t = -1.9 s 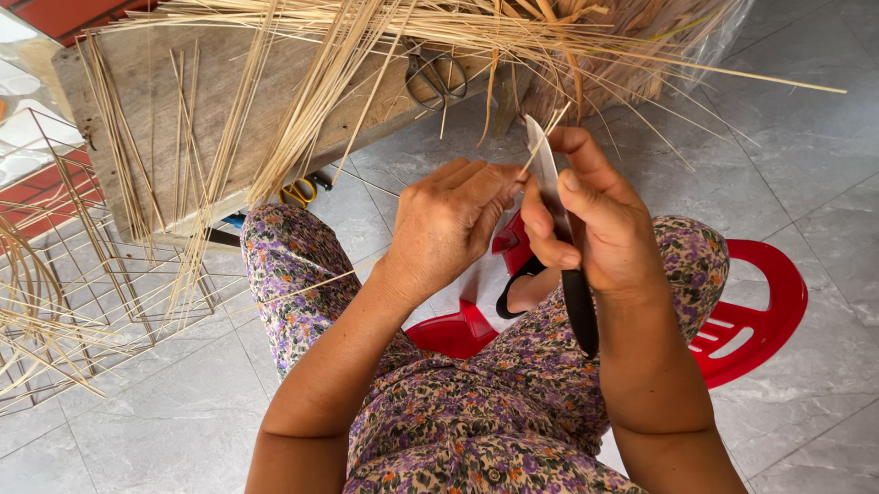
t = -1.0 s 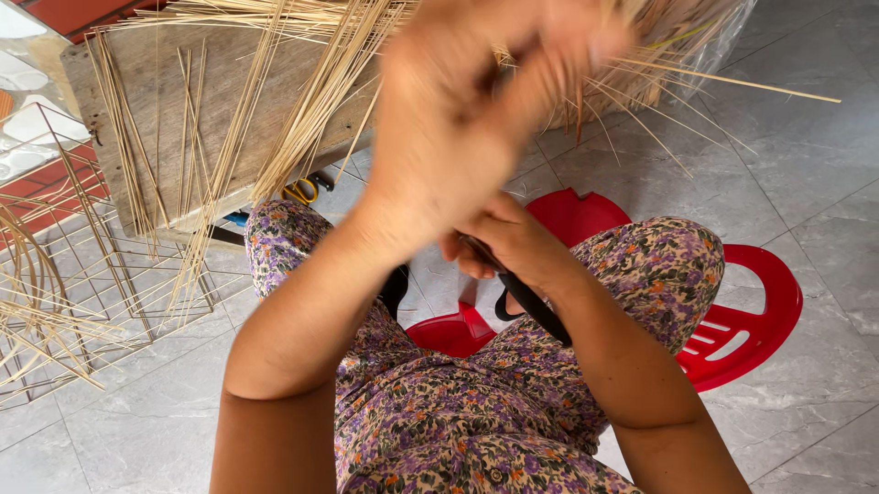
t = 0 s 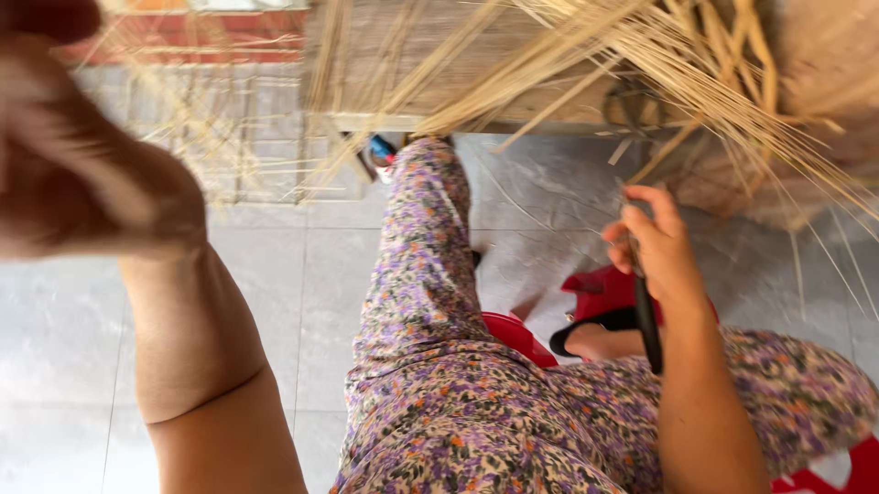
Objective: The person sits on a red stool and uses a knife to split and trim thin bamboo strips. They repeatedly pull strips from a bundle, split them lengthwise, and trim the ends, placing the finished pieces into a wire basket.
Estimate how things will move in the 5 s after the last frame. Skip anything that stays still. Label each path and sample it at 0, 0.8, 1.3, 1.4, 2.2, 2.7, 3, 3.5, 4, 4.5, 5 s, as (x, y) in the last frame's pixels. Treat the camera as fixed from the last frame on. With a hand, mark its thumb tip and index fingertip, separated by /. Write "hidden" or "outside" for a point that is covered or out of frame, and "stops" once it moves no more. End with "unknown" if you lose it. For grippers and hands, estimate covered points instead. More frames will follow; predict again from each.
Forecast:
black-handled knife: (639, 274) (630, 286) (619, 296) (619, 291) (640, 288) (673, 277) (721, 274) (661, 309) (663, 310) (666, 308) (665, 300)
thin bamboo strip: (563, 99) (563, 99) (563, 99) (563, 99) (622, 100) (502, 147) (435, 244) (647, 217) (657, 225) (661, 238) (662, 217)
left hand: (33, 49)/(36, 15) (218, 172)/(235, 158) (375, 145)/(394, 118) (466, 163)/(476, 150) (554, 180)/(573, 163) (326, 217)/(331, 194) (359, 212)/(368, 190) (651, 231)/(668, 210) (660, 239)/(675, 221) (656, 242)/(674, 224) (626, 239)/(636, 226)
right hand: (629, 211)/(627, 194) (618, 224)/(615, 208) (606, 236)/(592, 224) (606, 237)/(595, 224) (632, 229)/(620, 211) (687, 218)/(675, 197) (782, 209)/(769, 186) (685, 276)/(672, 212) (684, 275)/(674, 218) (686, 266)/(676, 230) (680, 246)/(669, 217)

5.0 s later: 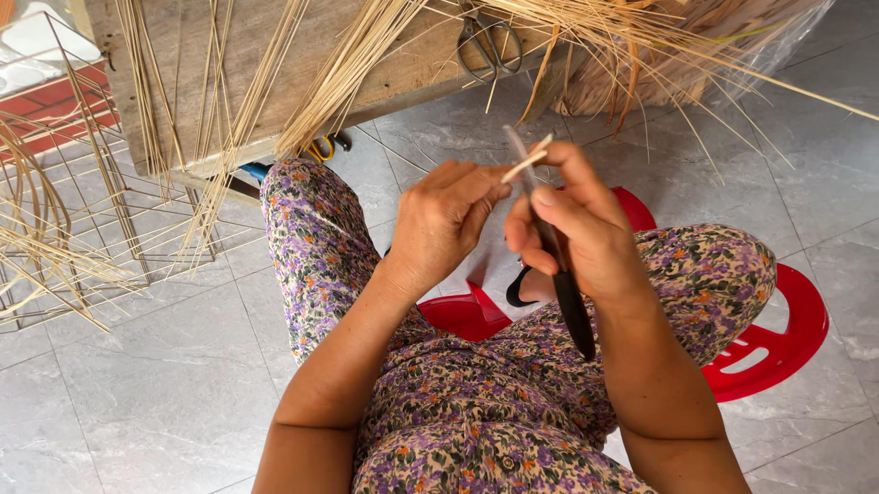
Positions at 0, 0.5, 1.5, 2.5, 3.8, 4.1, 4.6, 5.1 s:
black-handled knife: (551, 244) (533, 256) (526, 249) (523, 252) (525, 253) (537, 250) (524, 252) (503, 244)
thin bamboo strip: (522, 165) (500, 149) (156, 174) (484, 172) (503, 178) (496, 176) (472, 170) (415, 131)
left hand: (502, 196)/(505, 181) (508, 161)/(505, 138) outside/(5, 142) (491, 182)/(484, 164) (500, 181)/(498, 166) (497, 191)/(496, 168) (470, 179)/(464, 146) (412, 116)/(406, 114)
right hand: (544, 189)/(529, 162) (503, 189)/(492, 166) (498, 205)/(501, 199) (531, 216)/(505, 159) (534, 211)/(518, 165) (548, 207)/(532, 159) (513, 194)/(497, 164) (465, 185)/(454, 171)

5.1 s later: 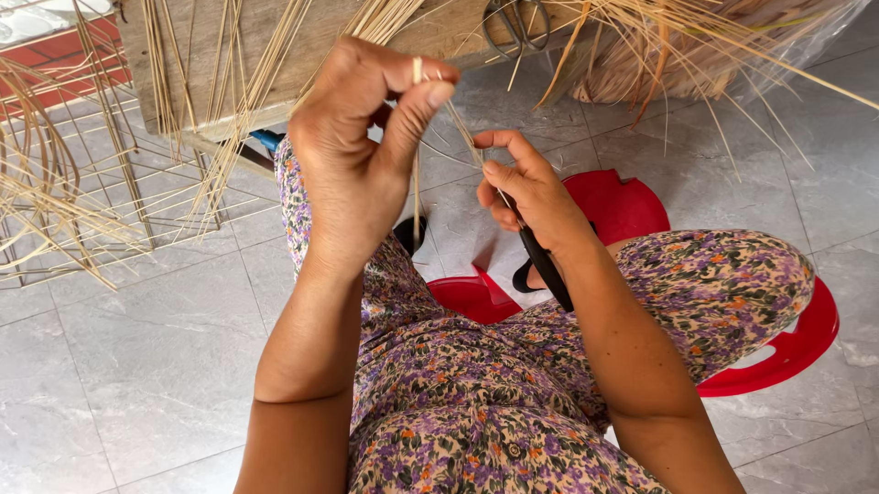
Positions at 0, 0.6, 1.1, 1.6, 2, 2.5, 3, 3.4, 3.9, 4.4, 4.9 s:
black-handled knife: (522, 231) (533, 218) (536, 220) (539, 226) (561, 212) (539, 211) (539, 212) (543, 208) (538, 210) (538, 201) (551, 202)
thin bamboo strip: (442, 103) (297, 85) (233, 193) (524, 191) (564, 145) (527, 152) (528, 131) (521, 147) (514, 145) (509, 149) (517, 151)
left hand: (449, 86)/(443, 83) (121, 46)/(167, 59) (77, 186)/(96, 169) (525, 384)/(555, 390) (530, 369)/(565, 362) (499, 239)/(504, 230) (490, 229)/(499, 234) (478, 219)/(490, 226) (485, 227)/(490, 230) (487, 223)/(490, 225) (508, 197)/(509, 198)
right hand: (487, 166)/(476, 149) (508, 165)/(505, 154) (516, 154)/(509, 160) (523, 171)/(484, 182) (552, 158)/(520, 165) (518, 161)/(494, 172) (507, 165)/(490, 164) (510, 162)/(500, 149) (501, 167)/(491, 159) (501, 169)/(494, 153) (512, 169)/(505, 147)

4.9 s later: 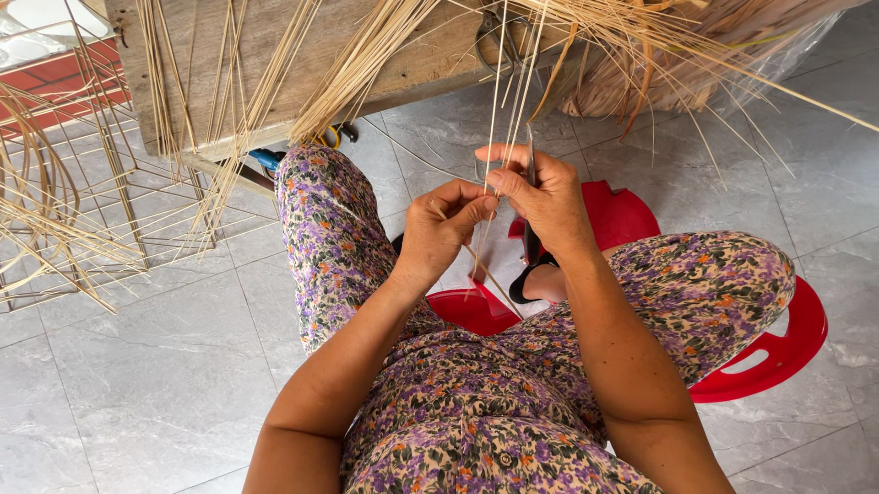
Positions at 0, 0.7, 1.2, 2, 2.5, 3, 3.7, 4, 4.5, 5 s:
black-handled knife: (532, 206) (598, 180) (749, 148) (545, 207) (569, 190) (551, 190) (531, 203) (471, 224) (531, 215) (537, 244)
thin bamboo strip: (497, 158) (406, 167) (403, 215) (494, 163) (278, 228) (241, 253) (140, 252) (372, 190) (474, 132) (509, 159)
left hand: (491, 202)/(492, 204) (423, 184)/(426, 185) (396, 202)/(403, 198) (482, 227)/(490, 224) (200, 180)/(226, 176) (50, 228)/(67, 223) outside/(19, 187) (354, 148)/(356, 120) (472, 154)/(472, 127) (508, 175)/(508, 148)
right hand: (493, 176)/(486, 154) (565, 141)/(557, 144) (727, 83)/(718, 102) (495, 164)/(489, 175) (534, 155)/(521, 147) (512, 160)/(504, 154) (497, 173)/(481, 177) (441, 231)/(427, 197) (540, 166)/(501, 128) (551, 200)/(532, 147)

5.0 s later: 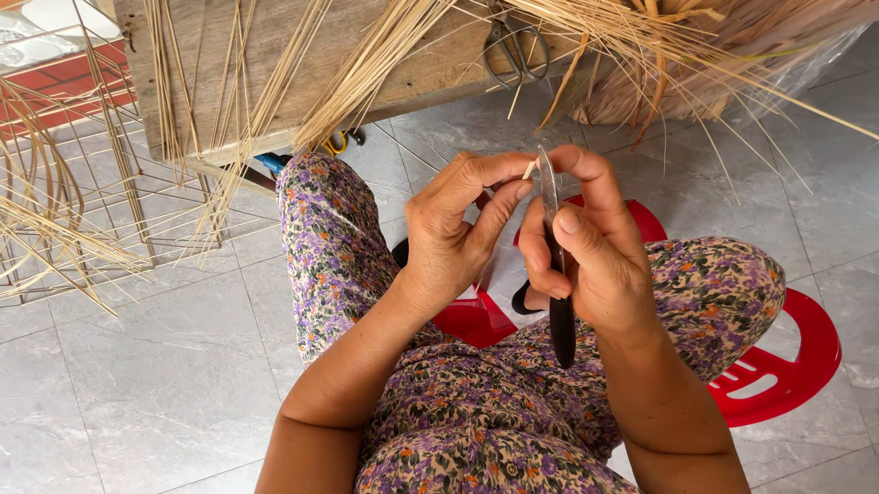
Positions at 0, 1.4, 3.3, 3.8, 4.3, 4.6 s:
black-handled knife: (555, 254) (554, 252) (541, 143) (539, 164) (536, 195) (533, 223)
thin bamboo strip: (529, 170) (537, 178) (519, 105) (485, 132) (544, 152) (548, 118)
left hand: (527, 186)/(529, 160) (526, 186)/(530, 169) (498, 154)/(494, 135) (468, 168)/(486, 164) (484, 189)/(514, 215) (481, 224)/(499, 245)
right hand: (570, 212)/(551, 159) (567, 204)/(547, 166) (539, 128)/(507, 116) unknown

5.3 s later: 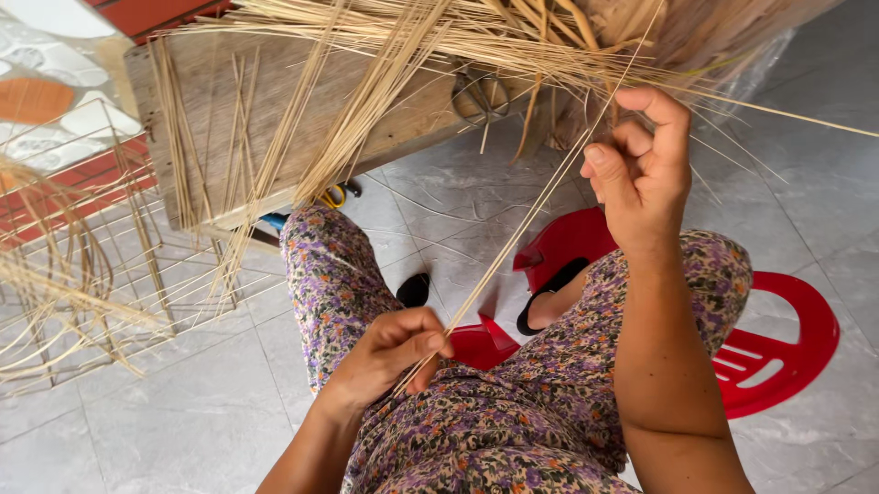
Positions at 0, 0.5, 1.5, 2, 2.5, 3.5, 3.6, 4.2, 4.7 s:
black-handled knife: (614, 126) (676, 103) hidden hidden (630, 208) (560, 221) (561, 221) (558, 215) (555, 213)
thin bamboo strip: (529, 220) (538, 232) (107, 280) (48, 301) hidden hidden hidden hidden hidden
left hand: (438, 334)/(443, 356) (381, 385)/(386, 402) (162, 326)/(177, 317) (102, 317)/(118, 312) (109, 323)/(83, 321) (350, 178)/(338, 177) (347, 172)/(337, 177) (335, 141)/(332, 137) (352, 116)/(347, 116)
right hand: (591, 148)/(625, 110) (648, 127)/(690, 94) unknown

